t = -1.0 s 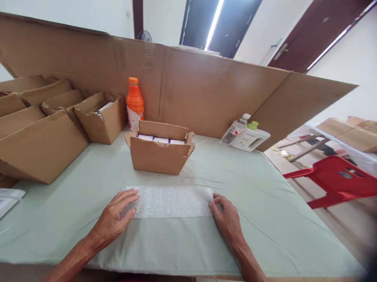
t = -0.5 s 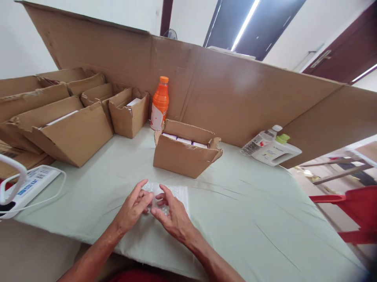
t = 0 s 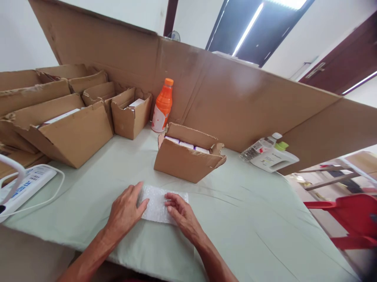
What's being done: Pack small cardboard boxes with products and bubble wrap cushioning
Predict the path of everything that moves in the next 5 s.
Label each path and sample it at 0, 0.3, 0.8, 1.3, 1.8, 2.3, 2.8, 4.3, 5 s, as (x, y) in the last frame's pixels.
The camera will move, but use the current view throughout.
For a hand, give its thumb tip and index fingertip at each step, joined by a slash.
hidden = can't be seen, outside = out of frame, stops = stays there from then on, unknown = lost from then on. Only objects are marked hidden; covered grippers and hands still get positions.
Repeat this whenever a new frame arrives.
open cardboard box of purple-and-white packs: (187, 156) (187, 156) (195, 168) (197, 170) (197, 170) (197, 170) (203, 171) (106, 139) (100, 138)
long bubble wrap sheet: (162, 205) (168, 207) (169, 211) (171, 213) (184, 217) (211, 149) (207, 161) (101, 131) (101, 131)
left hand: (142, 199)/(143, 185) (142, 202)/(144, 188) (143, 204)/(145, 199) (147, 207)/(143, 189) (154, 211)/(151, 207) (183, 138)/(187, 138) (189, 148)/(187, 148) (111, 179)/(93, 166) (127, 178)/(134, 170)
right hand: (168, 207)/(165, 198) (198, 178)/(199, 162) (218, 181)/(213, 179) (188, 207)/(188, 195) (200, 213)/(199, 194) (229, 152)/(231, 142) (221, 161)/(220, 159) (128, 156)/(131, 144) (128, 201)/(122, 187)

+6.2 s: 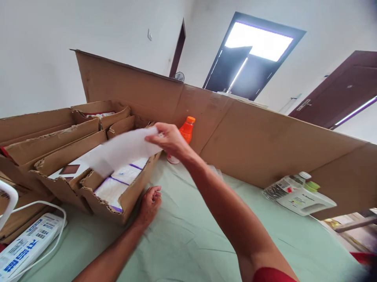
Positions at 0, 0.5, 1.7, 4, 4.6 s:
long bubble wrap sheet: (123, 150) (200, 169) hidden hidden (191, 170)
small bubble wrap sheet: hidden hidden hidden (123, 127) (204, 164)
right hand: (147, 139)/(152, 139) (206, 162)/(210, 161) (144, 147)/(146, 147) (132, 125)/(132, 127) (207, 165)/(208, 160)

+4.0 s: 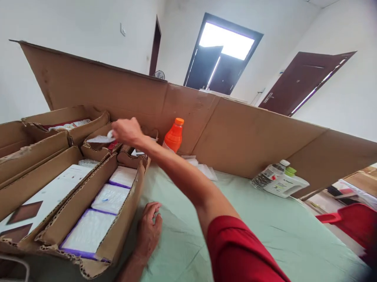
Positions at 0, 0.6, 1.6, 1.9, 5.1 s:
small bubble wrap sheet: (101, 139) (194, 165) (202, 166) stops
folded bubble wrap sheet: (88, 163) (88, 163) (88, 150) (88, 144) (213, 187)
curled bubble wrap piece: (18, 153) hidden hidden hidden outside
left hand: (159, 216)/(162, 208) (158, 218)/(163, 209) (156, 217)/(162, 208) (156, 218)/(162, 209) (36, 163)/(30, 164)
right hand: (113, 136)/(112, 137) (200, 167)/(200, 162) unknown

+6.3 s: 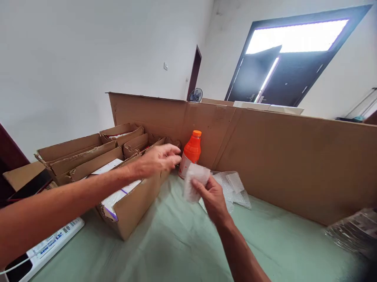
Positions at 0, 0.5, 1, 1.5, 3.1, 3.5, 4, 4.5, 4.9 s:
open cardboard box of purple-and-white packs: (130, 200) (130, 200) (130, 200) (130, 200) (130, 200) (130, 200) (129, 197) (199, 277) (198, 263)
short bubble wrap strip: (120, 136) (121, 136) (142, 136) (170, 136) (219, 203) stops
left hand: (178, 156)/(178, 154) (121, 133)/(122, 133) unknown
right hand: (193, 179)/(193, 170) (198, 195)/(197, 187) (197, 197)/(196, 188) (198, 194)/(198, 186) (225, 208)/(223, 199) (216, 249)/(211, 237) (231, 251)/(227, 238) outside outside

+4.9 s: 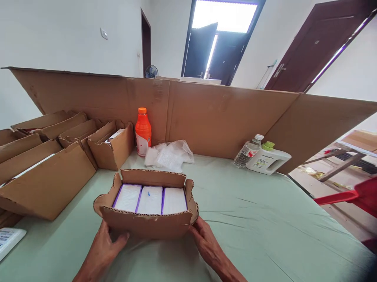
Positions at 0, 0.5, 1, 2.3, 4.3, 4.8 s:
open cardboard box of purple-and-white packs: (148, 205) (159, 174) (159, 175) (161, 168) (122, 187) (122, 189)
short bubble wrap strip: (170, 161) (170, 161) (170, 161) (170, 161) (170, 161) (181, 164)
left hand: (127, 226)/(121, 215) (142, 193)/(135, 183) (141, 193)/(135, 186) (140, 196)/(130, 179) (104, 211)/(96, 202) (108, 213)/(98, 206)
right hand: (187, 218)/(179, 211) (189, 171)/(185, 170) (188, 152)/(187, 154) (188, 196)/(188, 184) (182, 188)/(174, 179) (198, 164)/(191, 163)

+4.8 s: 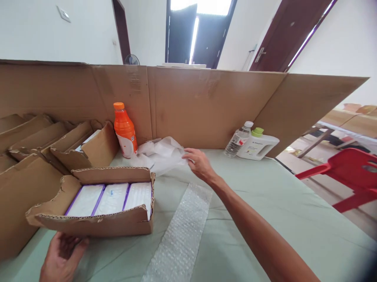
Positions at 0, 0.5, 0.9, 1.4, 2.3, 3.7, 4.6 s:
open cardboard box of purple-and-white packs: (100, 204) (122, 195) (155, 165) stops
long bubble wrap sheet: (181, 233) (181, 233) (181, 233) (181, 233) (182, 244) (158, 242) (155, 239)
short bubble wrap strip: (171, 162) (226, 178) (238, 186) stops
left hand: (88, 233)/(76, 225) (115, 213)/(102, 206) (142, 183)/(131, 173) (134, 210)/(125, 189) (142, 265)/(146, 267) (121, 242)/(122, 225) (128, 279)/(138, 256)
right hand: (190, 160)/(181, 159) (253, 184)/(243, 179) (256, 205)/(247, 196) (197, 184)/(195, 174) (208, 198)/(207, 199) (207, 216)/(207, 209) (205, 225)/(212, 232)

